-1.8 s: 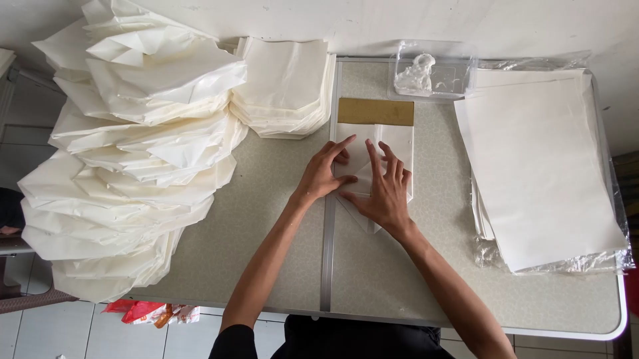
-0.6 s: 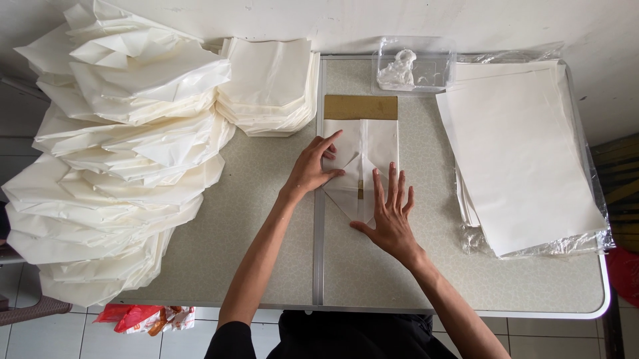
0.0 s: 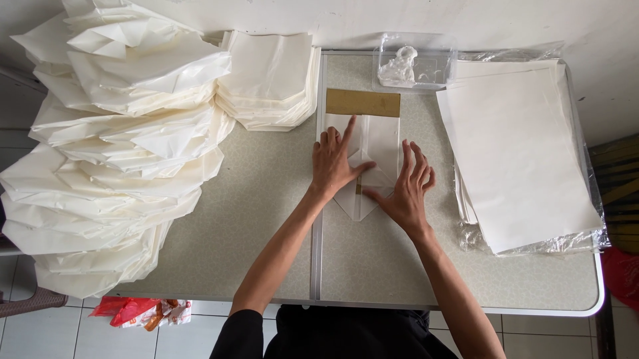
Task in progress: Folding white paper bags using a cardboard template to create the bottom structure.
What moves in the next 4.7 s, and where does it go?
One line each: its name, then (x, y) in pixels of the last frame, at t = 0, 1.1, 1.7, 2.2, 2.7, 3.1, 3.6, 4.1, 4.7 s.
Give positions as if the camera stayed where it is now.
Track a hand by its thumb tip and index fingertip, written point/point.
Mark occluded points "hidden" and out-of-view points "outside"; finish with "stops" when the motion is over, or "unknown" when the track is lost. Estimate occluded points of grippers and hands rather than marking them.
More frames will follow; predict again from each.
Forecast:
left hand: (375, 166)/(352, 117) (376, 165)/(349, 114) (376, 166)/(349, 114) (376, 166)/(348, 116) (375, 166)/(349, 117) (376, 166)/(349, 116) (358, 163)/(356, 141) (355, 162)/(358, 146) (351, 156)/(348, 152)
right hand: (360, 193)/(405, 141) (363, 210)/(402, 139) (377, 197)/(431, 123) (356, 221)/(386, 144) (379, 192)/(409, 131) (385, 190)/(402, 142) (374, 167)/(383, 131) (386, 162)/(365, 160) (388, 152)/(367, 156)

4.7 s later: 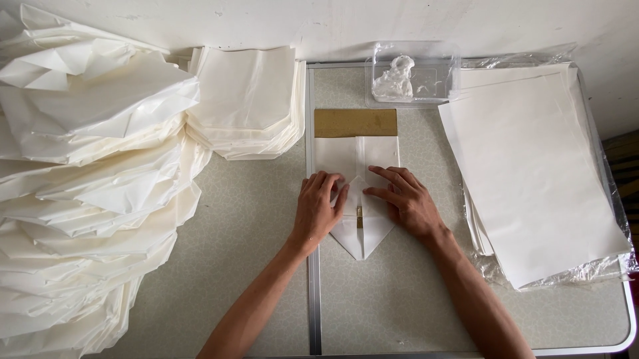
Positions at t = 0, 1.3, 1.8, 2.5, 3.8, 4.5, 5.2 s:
left hand: (347, 187)/(343, 183) (342, 188)/(344, 188) (339, 188)/(347, 182) (340, 187)/(348, 181) (344, 200)/(351, 193) stops
right hand: (390, 185)/(366, 190) (390, 130)/(376, 108) (374, 196)/(355, 192) (380, 186)/(354, 188) (381, 203)/(384, 177) (371, 211)/(361, 190) (386, 203)/(384, 177)

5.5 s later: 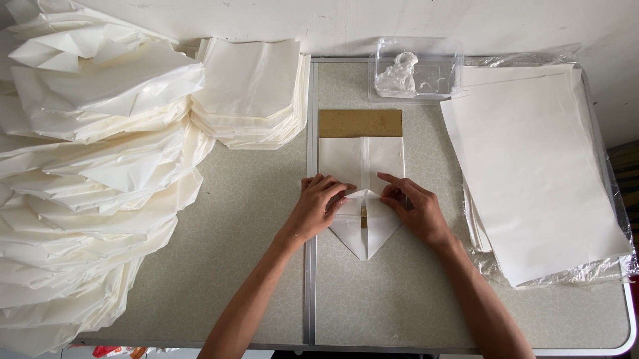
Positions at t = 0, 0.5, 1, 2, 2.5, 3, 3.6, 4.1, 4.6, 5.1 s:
left hand: (347, 199)/(353, 191) (352, 211)/(356, 200) (351, 201)/(352, 201) (353, 208)/(365, 203) (357, 198)/(361, 206) (357, 201)/(362, 189) (366, 199)/(366, 195) (350, 196)/(360, 171) (361, 200)/(361, 175) (361, 205)/(357, 171)

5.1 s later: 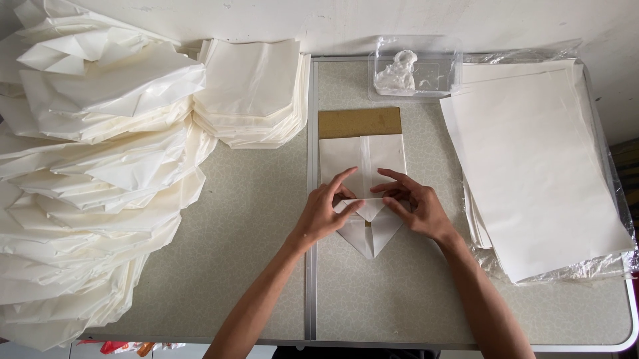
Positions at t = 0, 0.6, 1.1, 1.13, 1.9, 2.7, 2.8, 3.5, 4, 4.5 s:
left hand: (361, 203)/(357, 169) (363, 201)/(361, 175) (363, 205)/(367, 197) (362, 206)/(367, 200) (373, 211)/(368, 199) (350, 196)/(357, 172) (340, 202)/(354, 170) (336, 199)/(351, 168) (367, 208)/(368, 181) (349, 191)/(354, 171)
right hand: (384, 201)/(378, 170) (374, 206)/(375, 172) (384, 197)/(379, 178) (387, 197)/(380, 178) (380, 201)/(395, 155) (380, 197)/(387, 162) (382, 197)/(390, 160) (388, 194)/(388, 164) (395, 176)/(384, 164) (384, 87)/(389, 83)

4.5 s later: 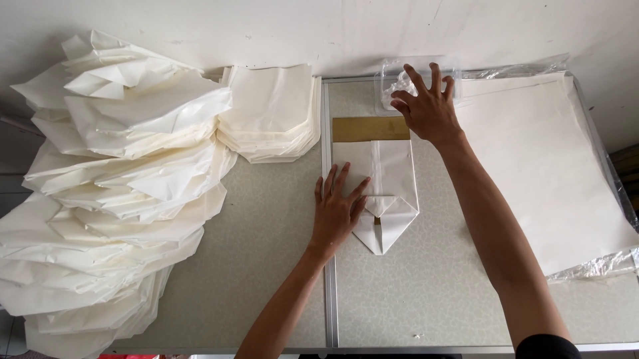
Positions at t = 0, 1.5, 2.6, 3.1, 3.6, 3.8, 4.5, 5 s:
white paper bag: (374, 192) (377, 193) (390, 188) (392, 188) (388, 189) (388, 191) (381, 186) (380, 186)
left hand: (365, 198)/(368, 178) (369, 206)/(359, 202) (384, 233)/(383, 221) (385, 229)/(381, 231) (379, 228)/(376, 232) (381, 232)/(380, 234) (373, 235)/(365, 232) (376, 227)/(371, 227)
right hand: (393, 101)/(397, 98) (422, 210)/(415, 193) (429, 216)/(445, 217) (429, 225)/(433, 228) (420, 226)/(416, 227) (426, 229)/(425, 232) (401, 234)/(395, 207) (401, 227)/(404, 192)

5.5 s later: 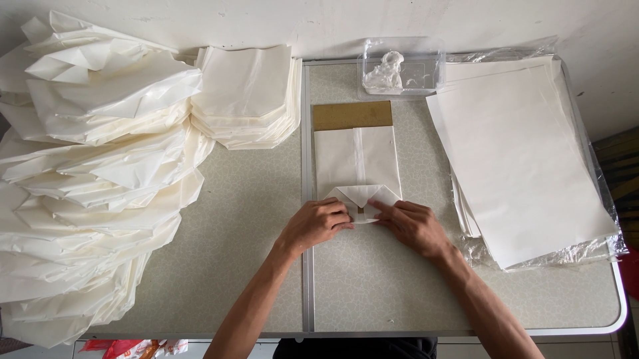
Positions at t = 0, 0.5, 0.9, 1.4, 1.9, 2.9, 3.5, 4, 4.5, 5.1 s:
left hand: (352, 225)/(346, 223) (347, 233)/(341, 216) (344, 212)/(341, 218) (341, 207)/(339, 212) (345, 212)/(346, 217) (335, 221)/(334, 227) (338, 222)/(339, 220) (350, 229)/(345, 229) (361, 227)/(356, 224) (368, 233)/(366, 215)
right hand: (381, 220)/(373, 202) (382, 220)/(372, 210) (394, 210)/(401, 200) (399, 215)/(398, 215) (407, 217)/(397, 216) (386, 224)/(379, 204) (379, 221)/(377, 194) (372, 225)/(366, 208) (375, 225)/(374, 203) (376, 226)/(375, 203)

